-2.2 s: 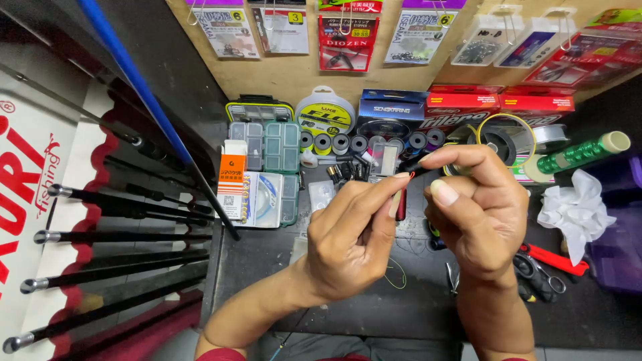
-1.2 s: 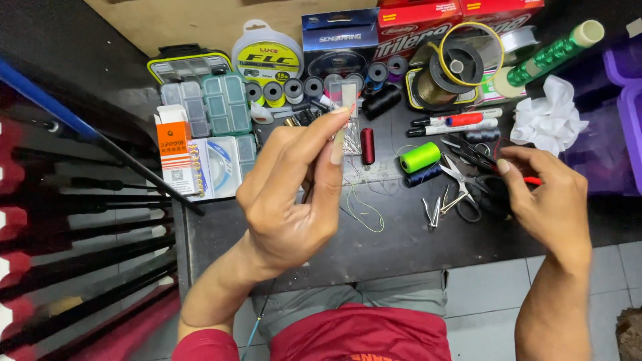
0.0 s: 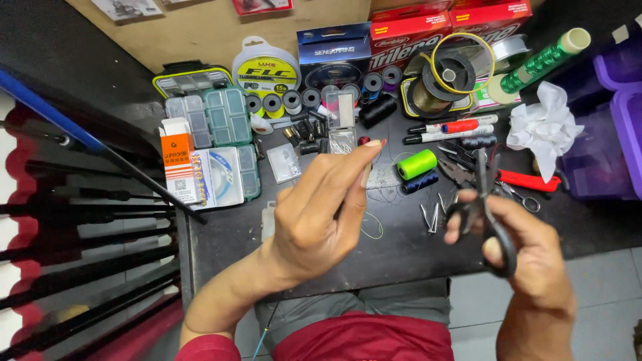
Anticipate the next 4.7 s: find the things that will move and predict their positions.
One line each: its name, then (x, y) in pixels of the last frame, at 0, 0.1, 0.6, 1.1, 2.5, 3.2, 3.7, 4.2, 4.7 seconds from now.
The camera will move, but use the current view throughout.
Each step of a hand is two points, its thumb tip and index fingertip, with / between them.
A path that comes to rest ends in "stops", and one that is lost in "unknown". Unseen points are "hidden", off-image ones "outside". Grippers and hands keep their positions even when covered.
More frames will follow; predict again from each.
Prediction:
thin black fishing rod tip section with blue end: (278, 302) (278, 304) (279, 305) (273, 308) (215, 300) (229, 285) (228, 288) (227, 289) (217, 294)
black-handled scissors: (485, 213) (447, 231) (407, 222) (440, 196) (434, 183) stops
piece of red thread: (383, 141) (388, 145) (400, 152) (388, 151) (311, 102) hidden hidden hidden (325, 105)
left hand: (358, 172)/(370, 146) (357, 175)/(373, 150) (365, 183)/(385, 161) (355, 177)/(376, 153) (319, 145)/(332, 113) (335, 152)/(354, 123) (335, 151)/(354, 123) (333, 151)/(352, 122) (320, 147)/(335, 115)
right hand: (489, 252)/(467, 197) (477, 272)/(424, 228) (440, 248)/(383, 224) (428, 207)/(437, 166) (368, 122)/(406, 99) (377, 115)/(411, 95) (377, 119)/(414, 94) (373, 126)/(405, 99) (387, 115)/(408, 80)

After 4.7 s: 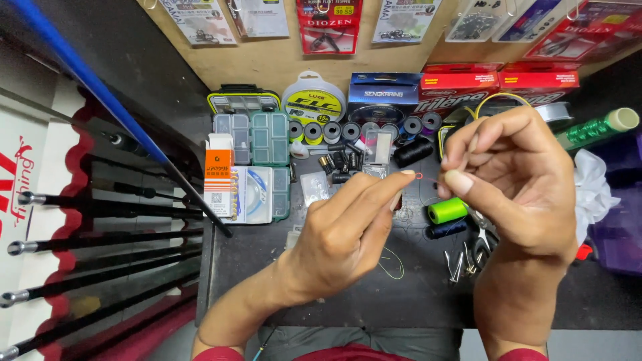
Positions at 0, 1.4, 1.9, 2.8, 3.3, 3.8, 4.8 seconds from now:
thin black fishing rod tip section with blue end: (274, 330) (293, 326) (291, 299) (321, 294) (333, 285) (330, 288) (328, 308)
pliers with black wrapped handles: hidden (507, 273) (507, 273) (530, 263) (519, 262) (562, 281) (472, 265)
piece of red thread: (419, 175) hidden (357, 233) (345, 281) stops
left hand: (385, 198)/(408, 174) (380, 185)/(387, 158) (357, 172)/(348, 129) (374, 187)/(377, 153) (357, 178)/(376, 172) (362, 181)/(377, 171) (394, 203)/(409, 193)
right hand: (452, 177)/(479, 150) (466, 240)/(421, 274) (361, 243)/(357, 245) (516, 262)/(526, 247) (502, 273)/(525, 240) (557, 303)/(577, 263) (442, 249)/(457, 265)

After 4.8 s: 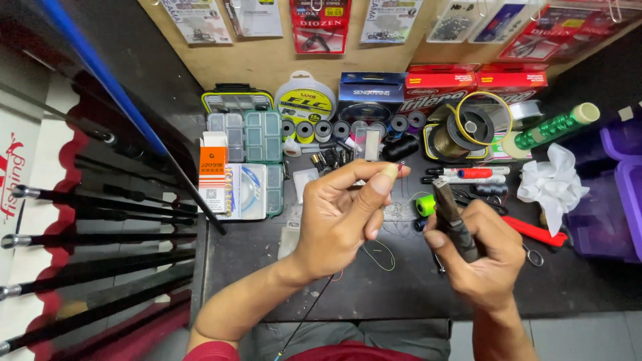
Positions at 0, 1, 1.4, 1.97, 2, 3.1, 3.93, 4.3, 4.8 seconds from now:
thin black fishing rod tip section with blue end: (327, 282) (323, 272) (310, 255) (298, 275) (297, 277) (308, 283) (312, 294) (311, 298) (301, 283)
pliers with black wrapped handles: (456, 225) (418, 221) (372, 254) (502, 216) (507, 218) (530, 216) stops
silver and gold nail clipper: (457, 251) (457, 251) (457, 251) (457, 251) (457, 251) (457, 249) (470, 251) (480, 210) (426, 184)
left hand: (385, 182)/(399, 174) (392, 179)/(398, 178) (317, 142)/(326, 148) (372, 171)/(377, 143) (381, 175)/(374, 139) (382, 184)/(380, 176) (396, 202)/(405, 204) (391, 202)/(400, 203) (379, 186)/(386, 185)
right hand: (430, 229)/(444, 244) (400, 232)/(400, 234) (361, 265)/(379, 269) (490, 224)/(509, 243) (495, 225)/(519, 252) (453, 257)/(463, 253) (471, 257)/(472, 262) (480, 232)/(536, 165) (420, 225)/(483, 197)

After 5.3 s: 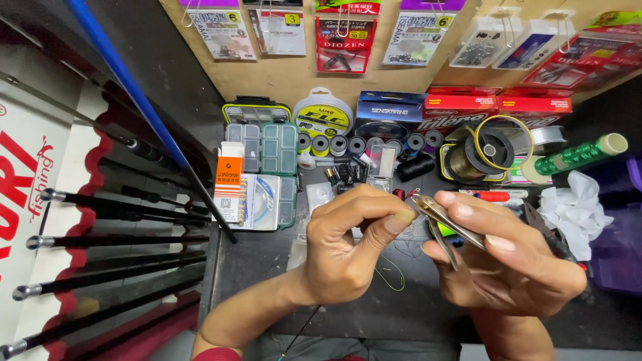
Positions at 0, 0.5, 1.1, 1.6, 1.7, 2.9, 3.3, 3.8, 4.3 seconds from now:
thin black fishing rod tip section with blue end: (316, 310) (318, 311) (309, 314) (331, 313) (338, 302) (295, 287) (315, 300) (279, 303) (263, 295)
silver and gold nail clipper: (445, 224) (442, 222) (471, 223) (498, 230) (478, 244) (471, 260) stops
long needle with green thread: hidden hidden hidden hidden hidden hidden (340, 203) (349, 219) (339, 221)
left hand: (403, 219)/(407, 216) (404, 218)/(409, 214) (424, 231)/(434, 232) (399, 235)/(442, 194) (406, 220)/(411, 160) (348, 228)/(352, 222) (360, 250)/(364, 243) (319, 260)/(323, 255) (300, 243)/(305, 237)
right hand: (429, 257)/(490, 232) (429, 248)/(492, 240) (458, 274)/(534, 237) (484, 243)/(502, 205) (469, 257)/(478, 235) (366, 225)/(370, 224) (350, 206)/(349, 208) (353, 220)/(354, 221) (348, 223)/(347, 224)

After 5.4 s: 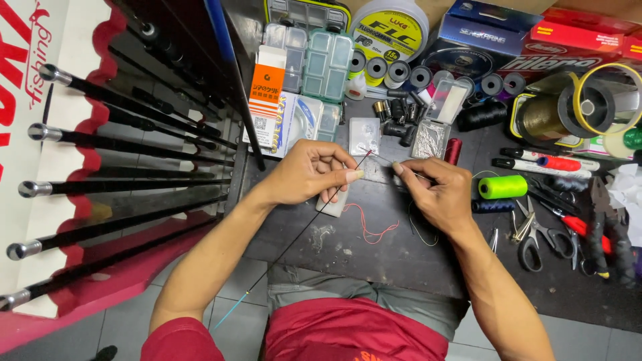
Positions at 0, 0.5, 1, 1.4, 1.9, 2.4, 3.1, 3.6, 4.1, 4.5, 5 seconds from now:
long needle with green thread: (393, 164) (410, 160) (401, 169) (402, 169) (395, 163) (393, 165) (410, 168) (401, 167) (402, 166) (402, 162) (393, 166)
right hand: (398, 168)/(399, 168) (426, 172)/(428, 172) (417, 181)/(419, 181) (419, 181)/(421, 181) (404, 168)/(405, 167) (401, 171)/(402, 171) (428, 180)/(431, 182) (416, 179)/(417, 180) (417, 178)/(420, 178) (408, 166)/(411, 167) (401, 171)/(403, 172)

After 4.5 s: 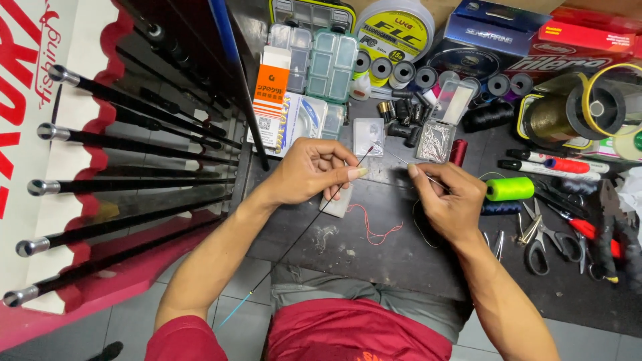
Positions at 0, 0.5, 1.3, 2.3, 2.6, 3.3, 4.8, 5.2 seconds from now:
right hand: (411, 167)/(414, 169) (405, 172)/(406, 173) (422, 179)/(423, 179) (422, 179)/(425, 179) (410, 168)/(411, 171) (403, 171)/(404, 172) (412, 182)/(416, 184) (418, 171)/(422, 173)

